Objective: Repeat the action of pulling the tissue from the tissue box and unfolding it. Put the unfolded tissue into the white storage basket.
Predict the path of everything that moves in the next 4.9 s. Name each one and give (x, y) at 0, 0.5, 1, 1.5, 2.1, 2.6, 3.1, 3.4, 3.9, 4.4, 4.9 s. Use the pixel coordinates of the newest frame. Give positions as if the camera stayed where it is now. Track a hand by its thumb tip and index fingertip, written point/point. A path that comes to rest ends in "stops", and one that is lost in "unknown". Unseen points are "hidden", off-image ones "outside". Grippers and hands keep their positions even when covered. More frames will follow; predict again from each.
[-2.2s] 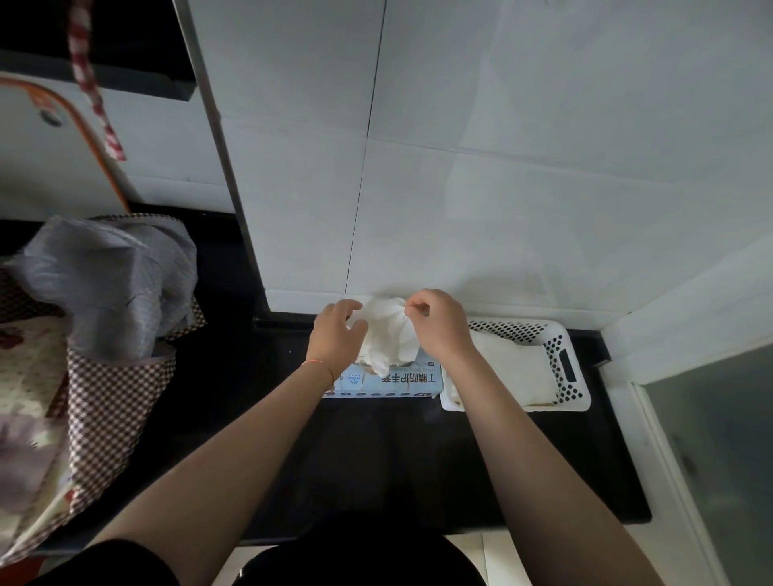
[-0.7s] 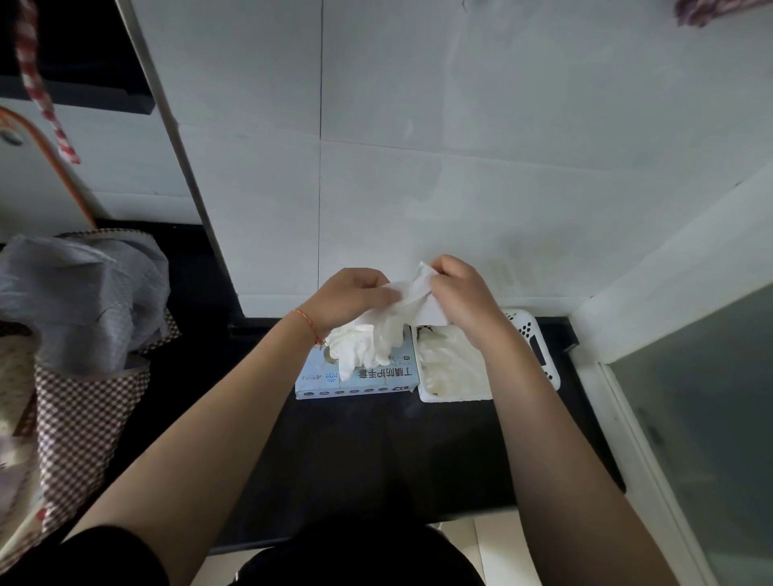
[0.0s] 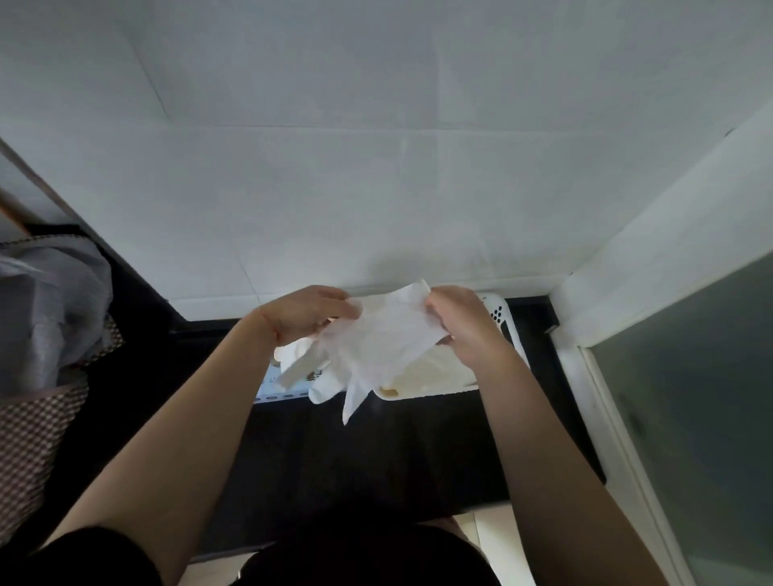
white disposable glove: (377, 341) (445, 345) (460, 344) (434, 345) (396, 367) (396, 367) (396, 367) (396, 367) hidden hidden hidden
white disposable glove: hidden (315, 333) (315, 333) (315, 333) (299, 334) (273, 335) (307, 327) (347, 305) (395, 355) (441, 352) (455, 348)
left hand: (362, 317)/(351, 320) (411, 328)/(405, 314) (431, 369)/(422, 325) (384, 339)/(406, 314) (263, 324)/(263, 336) (281, 267)/(285, 269) (318, 311)/(310, 310) (339, 306)/(330, 320) (379, 327)/(377, 334) (413, 310)/(417, 308) (444, 370)/(434, 323)
right hand: (430, 305)/(420, 304) (484, 344)/(461, 336) (489, 344)/(475, 333) (460, 328)/(460, 331) (329, 315)/(337, 328) (288, 291)/(317, 235) (333, 275)/(335, 274) (397, 280)/(393, 272) (451, 338)/(453, 327) (487, 349)/(470, 330) (495, 342)/(479, 329)

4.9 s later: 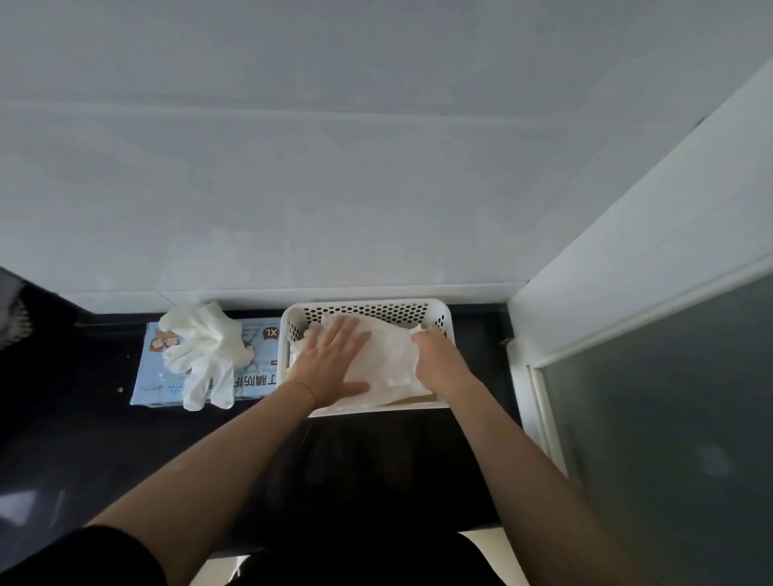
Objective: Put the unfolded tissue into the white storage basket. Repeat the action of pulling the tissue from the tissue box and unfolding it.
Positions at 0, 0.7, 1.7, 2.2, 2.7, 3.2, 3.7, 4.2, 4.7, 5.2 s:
white disposable glove: (380, 360) (338, 366) (338, 366) (338, 366) (338, 366) (338, 366) (338, 366) (338, 366) hidden hidden
white disposable glove: (205, 350) (205, 350) (211, 345) (188, 324) (155, 341) (186, 344) (173, 349) (226, 342) (324, 361) (349, 361)
left hand: (369, 383)/(365, 329) (265, 346)/(267, 331) (172, 342)/(178, 310) (149, 290)/(160, 307) (145, 292)/(150, 298) (165, 345)/(165, 327) (159, 300)/(160, 315) (187, 305)/(186, 320) (282, 331)/(271, 344) (309, 333)/(314, 338)
right hand: (429, 355)/(416, 338) (294, 333)/(293, 327) (195, 319)/(190, 314) (177, 286)/(173, 273) (121, 325)/(156, 271) (191, 280)/(181, 281) (166, 301)/(184, 300) (244, 315)/(255, 328) (382, 350)/(381, 337) (405, 351)/(405, 361)

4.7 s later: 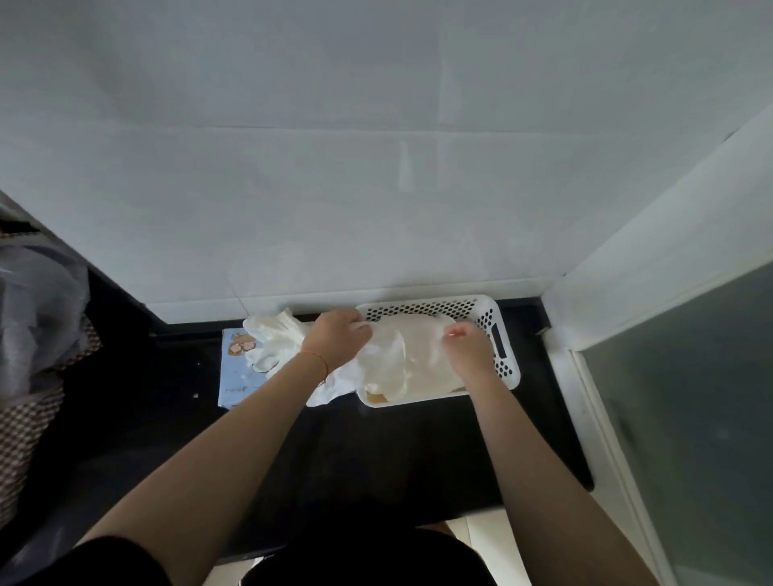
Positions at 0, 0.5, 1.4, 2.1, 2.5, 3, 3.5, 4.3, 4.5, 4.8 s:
white disposable glove: (393, 356) (412, 356) (406, 346) (430, 355) (437, 355) (451, 351) stops
white disposable glove: hidden (276, 344) (276, 344) (276, 344) (276, 344) (276, 344) (291, 349) (297, 301) (312, 305) (309, 304)
left hand: (363, 328)/(356, 340) (382, 330)/(384, 335) (416, 304)/(418, 310) (406, 329)/(408, 313) (427, 382)/(424, 329) (326, 332)/(324, 313) (266, 323)/(269, 328) (252, 266)/(261, 283) (276, 309)/(293, 311) (267, 285)/(259, 295)
right hand: (451, 340)/(445, 330) (464, 343)/(468, 351) (418, 321)/(408, 328) (484, 333)/(481, 335) (483, 333)/(481, 318) (399, 322)/(398, 324) (326, 335)/(322, 341) (316, 271)/(315, 292) (330, 265)/(323, 283) (324, 281)/(331, 306)

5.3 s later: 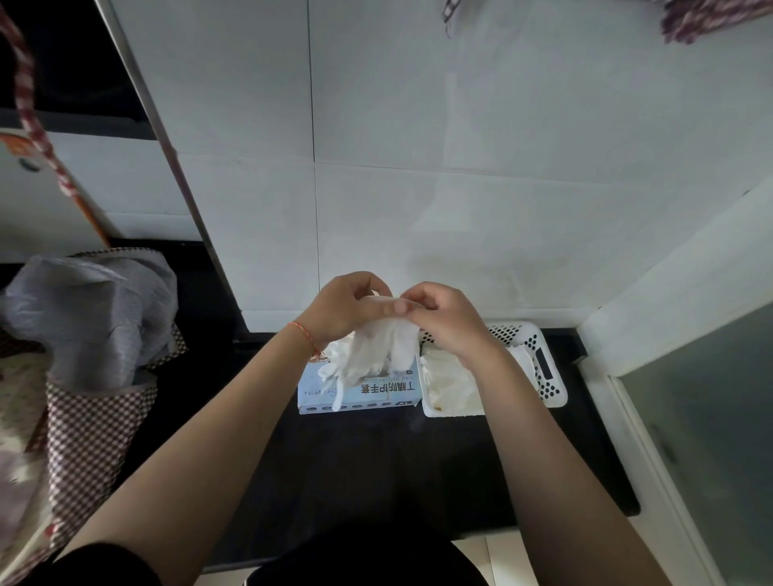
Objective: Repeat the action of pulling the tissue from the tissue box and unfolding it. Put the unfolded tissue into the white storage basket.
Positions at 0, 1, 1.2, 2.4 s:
white disposable glove: (377, 341) (441, 338) (453, 352) (481, 375)
left hand: (407, 304)/(389, 304) (420, 334)/(414, 347) (433, 330)/(432, 345) (488, 390)/(474, 343)
right hand: (399, 304)/(399, 301) (480, 291)/(487, 311) (501, 308)/(506, 327) (520, 341)/(530, 338)

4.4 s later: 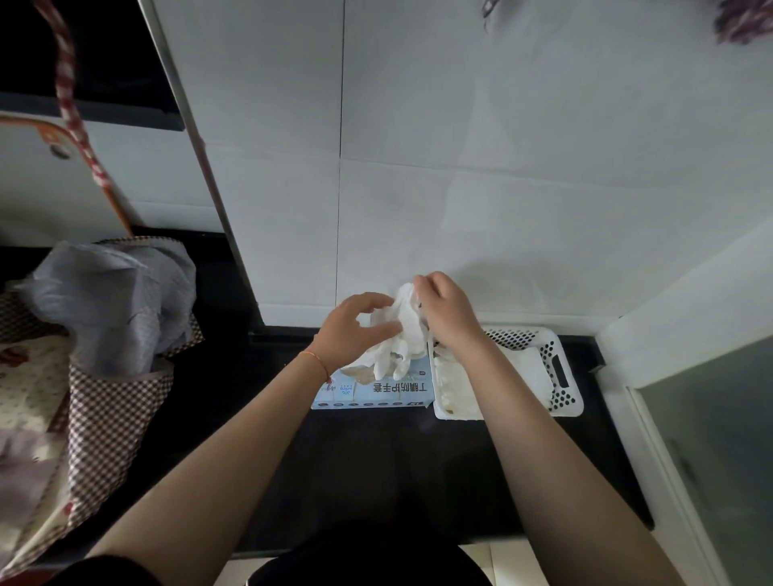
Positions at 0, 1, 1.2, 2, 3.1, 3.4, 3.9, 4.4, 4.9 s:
white disposable glove: (402, 326) (400, 338) (422, 343) (463, 344) (494, 385) (491, 384) (508, 379) stops
left hand: (395, 325)/(394, 305) (422, 303)/(413, 297) (409, 312)/(398, 314) (441, 347)/(437, 352) (494, 365)/(496, 347) (493, 409)/(490, 355) (414, 353)/(409, 331) (377, 316)/(364, 332) (378, 318)/(378, 323)
right hand: (418, 275)/(417, 295) (405, 305)/(414, 308) (417, 301)/(418, 303) (498, 309)/(498, 313) (544, 371)/(532, 360) (543, 371)/(532, 360) (477, 346)/(474, 343) (414, 329)/(409, 332) (398, 317)/(414, 332)

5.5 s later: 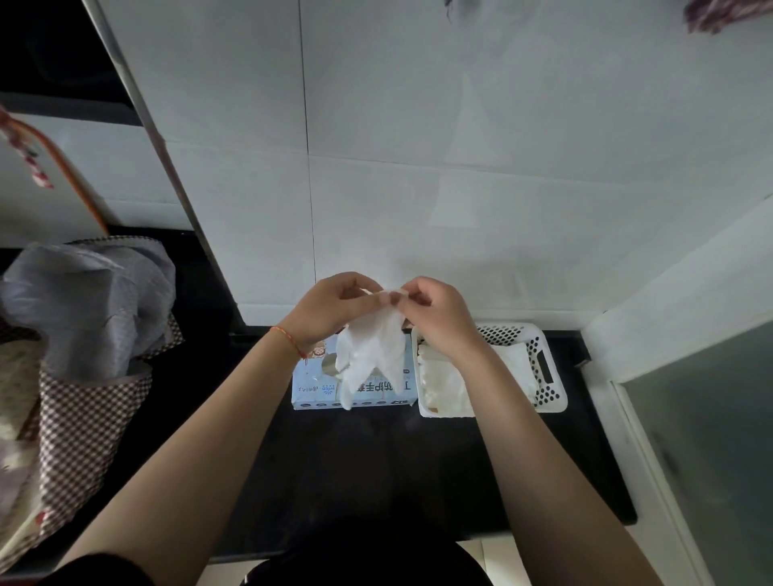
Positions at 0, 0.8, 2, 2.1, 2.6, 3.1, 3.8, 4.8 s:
white disposable glove: (372, 344) (399, 345) (491, 372) (500, 372) (498, 372) (474, 367) stops
white disposable glove: hidden hidden hidden hidden hidden hidden (336, 369) (351, 350)
left hand: (387, 297)/(381, 301) (392, 329)/(384, 327) (452, 338)/(458, 330) (482, 360)/(479, 343) (477, 406)/(473, 348) (462, 385)/(451, 340) (346, 392)/(327, 329) (349, 396)/(323, 334)
right hand: (392, 295)/(396, 302) (424, 284)/(423, 288) (534, 359)/(514, 354) (532, 358)/(515, 353) (529, 363)/(518, 359) (489, 350)/(490, 341) (340, 372)/(339, 377) (380, 310)/(379, 306)

